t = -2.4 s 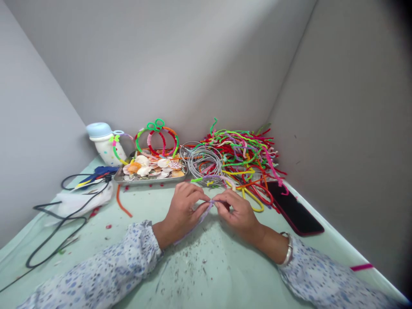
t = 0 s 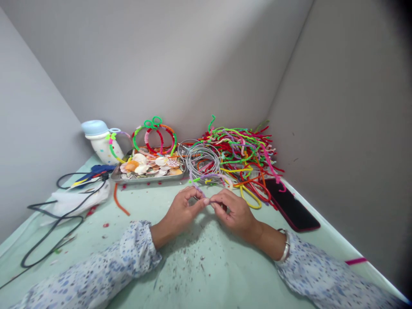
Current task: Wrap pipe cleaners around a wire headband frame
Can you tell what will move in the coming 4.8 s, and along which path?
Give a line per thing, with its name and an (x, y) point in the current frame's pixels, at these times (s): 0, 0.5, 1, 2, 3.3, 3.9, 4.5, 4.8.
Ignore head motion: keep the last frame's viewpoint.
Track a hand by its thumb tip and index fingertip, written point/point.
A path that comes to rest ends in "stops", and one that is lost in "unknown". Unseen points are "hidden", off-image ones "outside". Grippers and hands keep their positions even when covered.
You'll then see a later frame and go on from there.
left hand: (208, 199)/(206, 203) (206, 198)/(205, 204) (205, 197)/(203, 204) (207, 201)/(210, 197) (206, 199)/(212, 196) (205, 199)/(210, 201) stops

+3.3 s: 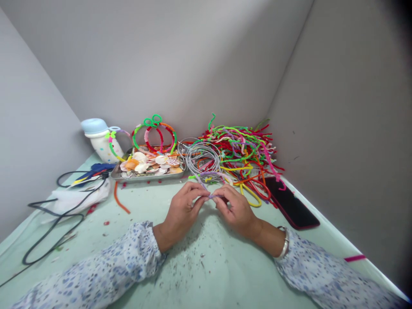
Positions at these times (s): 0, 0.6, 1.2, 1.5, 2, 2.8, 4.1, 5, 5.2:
lavender pipe cleaner: (205, 187) (204, 192) (205, 192) (205, 194) (209, 198) (207, 197) (210, 197) (213, 190) (211, 192)
left hand: (206, 197)/(212, 194) (206, 197)/(211, 199) (205, 197)/(209, 200) (206, 199)/(209, 202) (205, 197)/(209, 202) (203, 198)/(208, 203) (203, 199)/(209, 201) (204, 193)/(209, 191) (206, 194)/(209, 197)

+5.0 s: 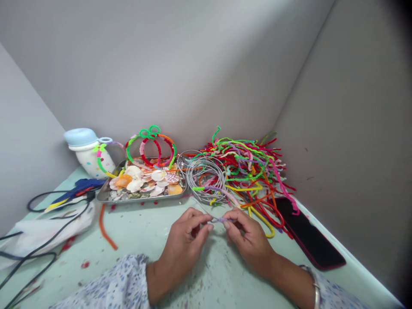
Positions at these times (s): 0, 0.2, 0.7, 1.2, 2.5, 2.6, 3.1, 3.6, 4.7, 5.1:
lavender pipe cleaner: (220, 221) (218, 223) (215, 226) (213, 227) (201, 245) (200, 241) (198, 223) (197, 219) (205, 217) (207, 216)
left hand: (211, 225)/(216, 222) (213, 227)/(215, 229) (216, 228)/(214, 236) (203, 219)/(211, 217) (214, 228)/(215, 227) (214, 227)/(216, 228) (213, 228)/(214, 230) (215, 228)/(214, 230) (212, 226)/(210, 233) (214, 226)/(210, 231)
right hand: (226, 223)/(222, 224) (223, 226)/(218, 225) (224, 229)/(215, 225) (227, 224)/(220, 221) (226, 230)/(218, 230) (226, 230)/(218, 230) (225, 231)/(217, 231) (225, 232)/(217, 232) (222, 233)/(217, 227) (223, 231)/(218, 232)

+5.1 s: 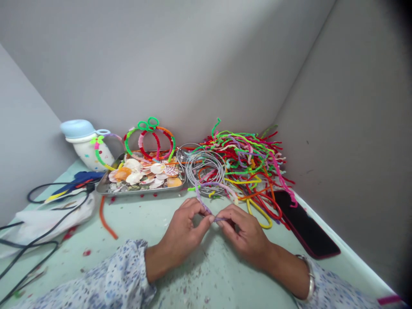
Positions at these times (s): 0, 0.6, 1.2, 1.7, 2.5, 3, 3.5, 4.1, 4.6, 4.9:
partly wrapped wire headband frame: (218, 196) (217, 195) (216, 195) (216, 196) (218, 196) (217, 197) (219, 197) (218, 197) (221, 188) (207, 191)
lavender pipe cleaner: (205, 207) (207, 203) (207, 203) (209, 209) (212, 213) (217, 218) (217, 219) (217, 218) (210, 198) (203, 202)
left hand: (212, 216)/(209, 222) (212, 220)/(218, 219) (211, 219)/(218, 219) (212, 218)/(218, 216) (214, 218)/(216, 216) (212, 217)/(214, 221) (212, 217)/(215, 221) (211, 217)/(215, 221) (206, 225)/(214, 217) (209, 220)/(214, 215)
right hand: (222, 222)/(217, 222) (222, 218)/(219, 220) (222, 220)/(218, 222) (221, 220)/(218, 221) (221, 220)/(217, 220) (222, 221)/(218, 222) (223, 221)/(218, 221) (224, 221)/(220, 222) (233, 206)/(230, 207) (231, 212)/(225, 211)

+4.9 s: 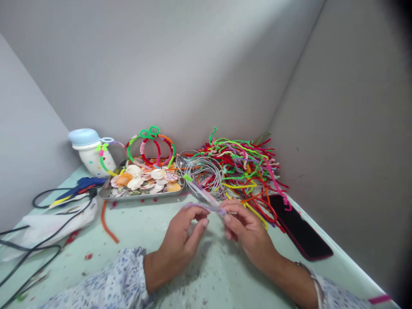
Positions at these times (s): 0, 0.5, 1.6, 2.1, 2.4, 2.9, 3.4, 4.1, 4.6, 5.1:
partly wrapped wire headband frame: (205, 194) (211, 197) (203, 206) (201, 206) (200, 206) (201, 205) (199, 204) stops
lavender pipe cleaner: (201, 205) (198, 198) (227, 209) (229, 219) (234, 233) (236, 243) (236, 232) (229, 249) stops
left hand: (206, 222)/(211, 218) (215, 227)/(219, 221) (213, 236)/(216, 235) (210, 233)/(215, 236) (209, 233)/(214, 236) (208, 230)/(212, 233) (206, 227)/(212, 231) (207, 233)/(214, 234) (209, 231)/(214, 232) (210, 232)/(215, 233)
right hand: (226, 214)/(221, 213) (210, 227)/(207, 227) (216, 221)/(214, 221) (215, 228)/(213, 226) (215, 229)/(215, 229) (216, 231)/(215, 231) (219, 227)/(218, 231) (216, 224)/(216, 239) (216, 228)/(218, 237) (216, 230)/(219, 239)

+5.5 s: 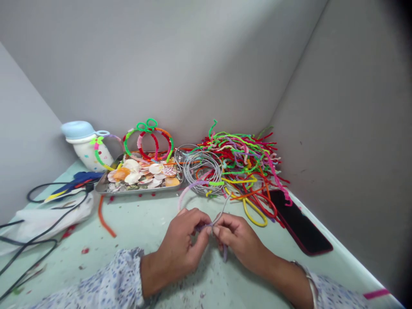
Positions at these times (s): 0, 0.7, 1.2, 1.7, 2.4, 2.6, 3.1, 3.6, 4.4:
partly wrapped wire headband frame: (201, 197) (205, 203) (206, 206) (208, 200) (212, 201) (207, 200) (208, 199) (212, 202) (221, 208)
lavender pipe cleaner: (224, 245) (221, 245) (222, 247) (225, 242) (226, 238) (231, 233) (232, 231) (226, 240) (221, 223)
left hand: (208, 229)/(210, 232) (209, 227)/(208, 235) (208, 229)/(205, 234) (205, 219)/(209, 221) (208, 219)/(209, 231) (205, 217)/(211, 223) (211, 222)/(213, 226) (212, 221)/(211, 234) (215, 226)/(208, 242)
right hand: (212, 227)/(217, 238) (211, 230)/(214, 238) (211, 232)/(213, 237) (215, 223)/(211, 226) (217, 220)/(215, 225) (223, 211)/(220, 213) (223, 210)/(222, 215) (216, 220)/(215, 228) (219, 224)/(217, 227)

